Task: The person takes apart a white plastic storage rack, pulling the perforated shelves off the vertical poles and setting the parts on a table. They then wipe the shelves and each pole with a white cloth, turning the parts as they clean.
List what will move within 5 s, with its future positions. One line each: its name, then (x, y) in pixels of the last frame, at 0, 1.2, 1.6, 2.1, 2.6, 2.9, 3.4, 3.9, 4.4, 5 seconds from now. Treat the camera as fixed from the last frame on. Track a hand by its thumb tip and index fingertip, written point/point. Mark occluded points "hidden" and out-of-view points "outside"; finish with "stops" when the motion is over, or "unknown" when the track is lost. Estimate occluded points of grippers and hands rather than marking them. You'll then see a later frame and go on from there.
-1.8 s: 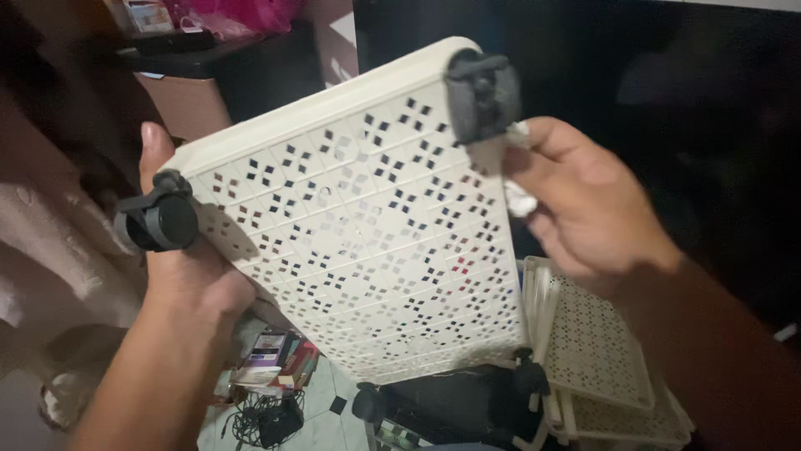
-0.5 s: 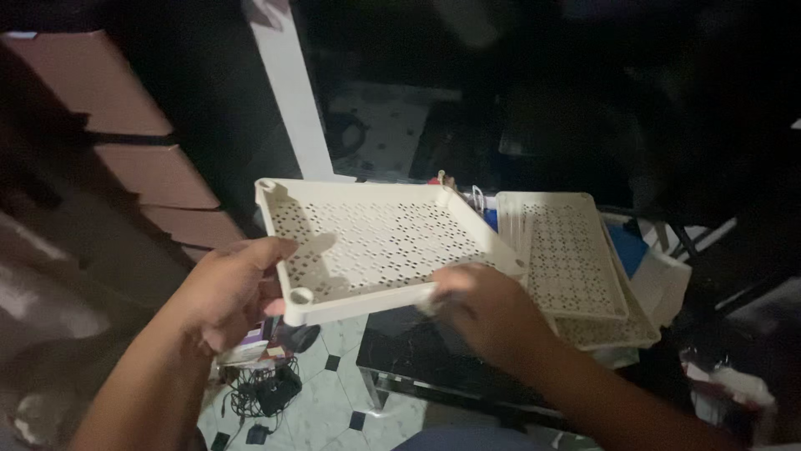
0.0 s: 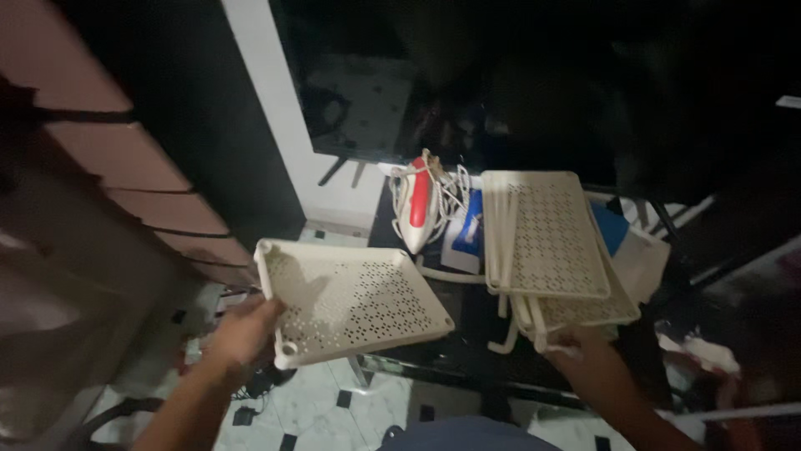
white perforated shelf with caster wheels: (350, 301) (411, 322) (414, 318) (412, 324) (404, 319) (393, 317) (399, 312) (397, 310) (400, 307) (428, 303)
small crumpled white wipe: (563, 351) (585, 415) (582, 414) (635, 390) (656, 373) stops
white cloth wipe: hidden hidden hidden hidden hidden hidden hidden (609, 328) (627, 304) (653, 277)
pale green wet wipe packet: (588, 332) (588, 332) (588, 332) (588, 332) (588, 332) (588, 332) (568, 347) (596, 348) (604, 351) (604, 351)
left hand: (278, 299)/(288, 303) (352, 305)/(337, 310) (354, 289)/(346, 302) (312, 312)/(317, 291) (345, 341)/(347, 333) (409, 330)/(403, 345) (413, 343)/(403, 366) (420, 341)/(410, 359) (409, 354)/(401, 368) (449, 277)/(436, 272)
right hand: (546, 352)/(556, 346) (585, 438)/(601, 450) (586, 442)/(600, 450) (625, 400)/(630, 404) (616, 352)/(624, 361) (591, 350)/(593, 366) (575, 358)/(574, 355) (618, 325)/(622, 324) (647, 285)/(643, 288) (692, 247)/(690, 249)

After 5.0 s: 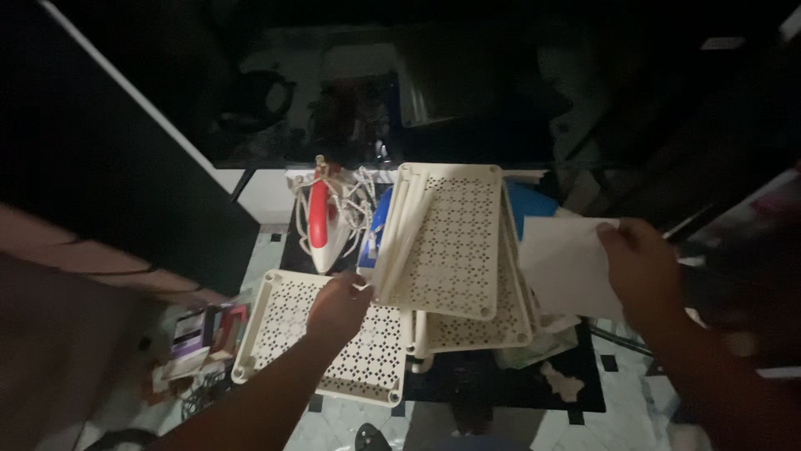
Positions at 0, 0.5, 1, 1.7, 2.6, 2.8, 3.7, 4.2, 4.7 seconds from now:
white cloth wipe: (569, 266) (542, 261) (438, 238) (331, 229) (340, 173) (308, 205) (255, 415) (196, 441) (208, 436)
white plastic pole: (405, 244) (412, 228) (408, 220) (265, 269) (185, 343) (152, 363) outside outside outside
left hand: (371, 291)/(361, 287) (385, 278)/(383, 275) (411, 275)/(419, 279) (322, 312)/(343, 331) (267, 336)/(285, 364) (252, 335)/(268, 366) outside/(47, 287) outside outside
right hand: (602, 231)/(606, 230) (587, 224)/(569, 225) (467, 210)/(445, 218) (326, 188)/(320, 218) (322, 130)/(299, 158) (307, 168)/(291, 195) (203, 366)/(222, 372) (129, 404)/(156, 427) (140, 414)/(172, 418)

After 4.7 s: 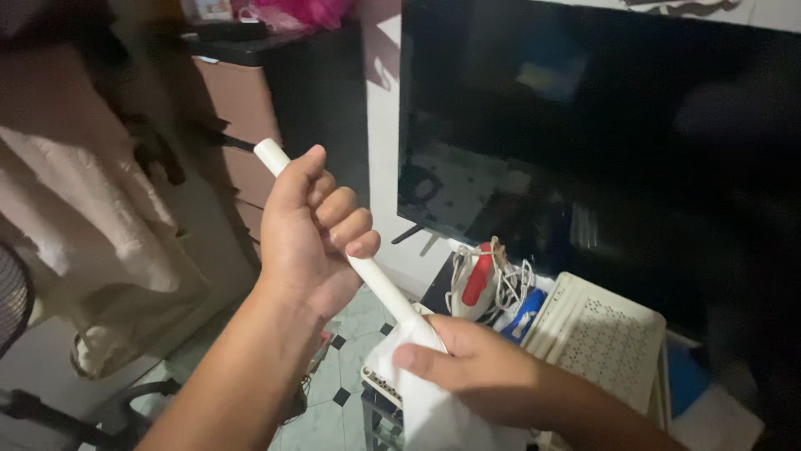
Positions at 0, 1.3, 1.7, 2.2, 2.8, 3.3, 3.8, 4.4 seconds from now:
white cloth wipe: (432, 395) (441, 400) (449, 398) (492, 263) (573, 236) (580, 255) (642, 244) (678, 246)
white plastic pole: (369, 273) (364, 271) (352, 258) (505, 256) (524, 279) (543, 297) (570, 301) (572, 295)
left hand: (320, 154)/(309, 213) (298, 152)/(299, 198) (307, 161)/(336, 195) (484, 278)/(479, 317) (487, 318)/(471, 340) (509, 330)/(489, 372) (518, 336)/(500, 382) (500, 337)/(487, 341)
right hand: (404, 349)/(398, 367) (421, 334)/(407, 360) (442, 334)/(430, 363) (569, 212)/(502, 230) (617, 154)/(578, 203) (607, 188)/(573, 205) (692, 180)/(645, 215) (731, 181)/(684, 211)

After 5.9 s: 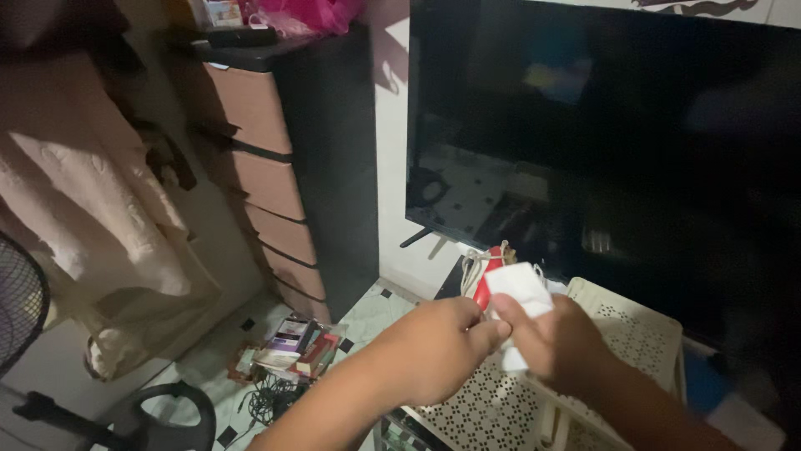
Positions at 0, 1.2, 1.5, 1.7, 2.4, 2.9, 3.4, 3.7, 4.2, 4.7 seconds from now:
white cloth wipe: (519, 301) (516, 266) (542, 279) (563, 273) (620, 238) (701, 234) (510, 278) (567, 262) (562, 273) (536, 299)
white plastic pole: (503, 323) (493, 311) (530, 310) (548, 302) (594, 288) (581, 286) (517, 282) (522, 315) (525, 331) (515, 349)
left hand: (501, 328)/(478, 347) (504, 346)/(476, 361) (525, 355)/(505, 374) (517, 358)/(490, 373) (540, 335)/(546, 392) (506, 352)/(482, 358) (484, 327)/(460, 325) (488, 345)/(467, 338) (503, 366)/(475, 364) (495, 380)/(469, 373)
right hand: (502, 319)/(503, 315) (526, 229)/(493, 256) (597, 200)/(589, 242) (634, 192)/(624, 229) (668, 170)/(683, 204) (768, 168)/(742, 182) (502, 277)/(474, 278) (541, 258)/(537, 266) (546, 267)/(531, 287) (517, 311)/(514, 304)

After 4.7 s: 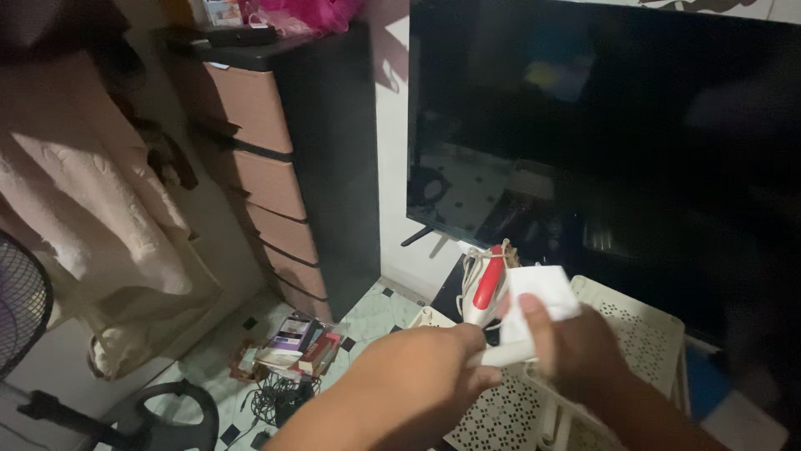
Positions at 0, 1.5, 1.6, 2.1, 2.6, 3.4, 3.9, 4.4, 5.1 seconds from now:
white cloth wipe: (536, 301) (529, 257) (512, 247) (562, 236) (448, 239) (439, 291) (442, 295) (467, 345) (476, 311)
white plastic pole: (513, 351) (499, 260) (508, 266) (524, 284) (417, 226) (386, 266) (385, 282) (417, 294) (429, 293)
left hand: (493, 382)/(467, 375) (471, 306)/(462, 316) (489, 311)/(483, 317) (509, 321)/(504, 355) (398, 210)/(419, 219) (349, 210)/(376, 228) (328, 212)/(352, 220) (369, 221)/(395, 236) (397, 242)/(418, 254)
right hand: (516, 312)/(513, 306) (566, 235)/(540, 232) (537, 211)/(512, 216) (555, 193)/(551, 199) (442, 282)/(433, 281) (424, 330)/(436, 351) (422, 311)/(409, 351) (427, 293)/(410, 330) (455, 332)/(478, 368)

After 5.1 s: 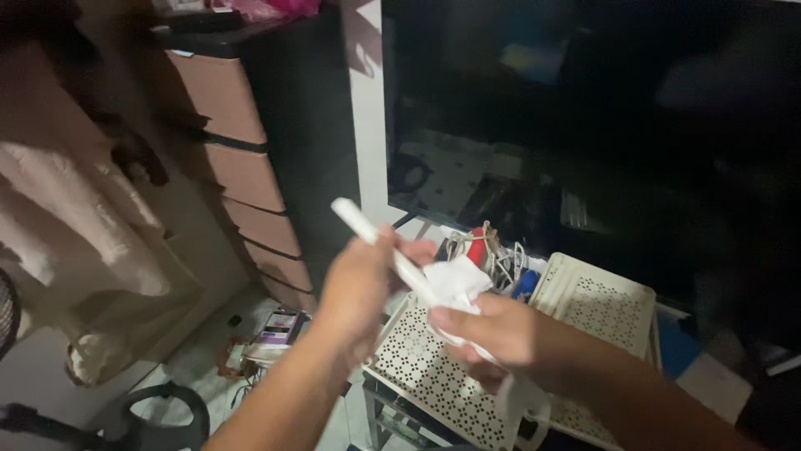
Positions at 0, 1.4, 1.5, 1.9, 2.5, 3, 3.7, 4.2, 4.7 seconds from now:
white cloth wipe: (461, 294) (531, 287) (531, 299) (546, 292) (506, 226) (590, 185) (485, 308) (562, 366) (595, 448)
white plastic pole: (413, 278) (275, 198) (262, 190) (308, 242) (429, 341) (453, 311) (445, 326) (524, 383) outside
left hand: (380, 228)/(401, 239) (163, 148)/(206, 160) (144, 147)/(187, 157) (249, 133)/(279, 157) (483, 303)/(475, 343) (435, 304)/(440, 357) (345, 341)/(341, 325) (363, 449)/outside outside
right hand: (441, 316)/(465, 350) (514, 276)/(511, 320) (534, 274)/(522, 317) (568, 223)/(519, 249) (510, 225)/(503, 264) (597, 192)/(576, 236) (482, 336)/(484, 329) (567, 398)/(582, 388) outside

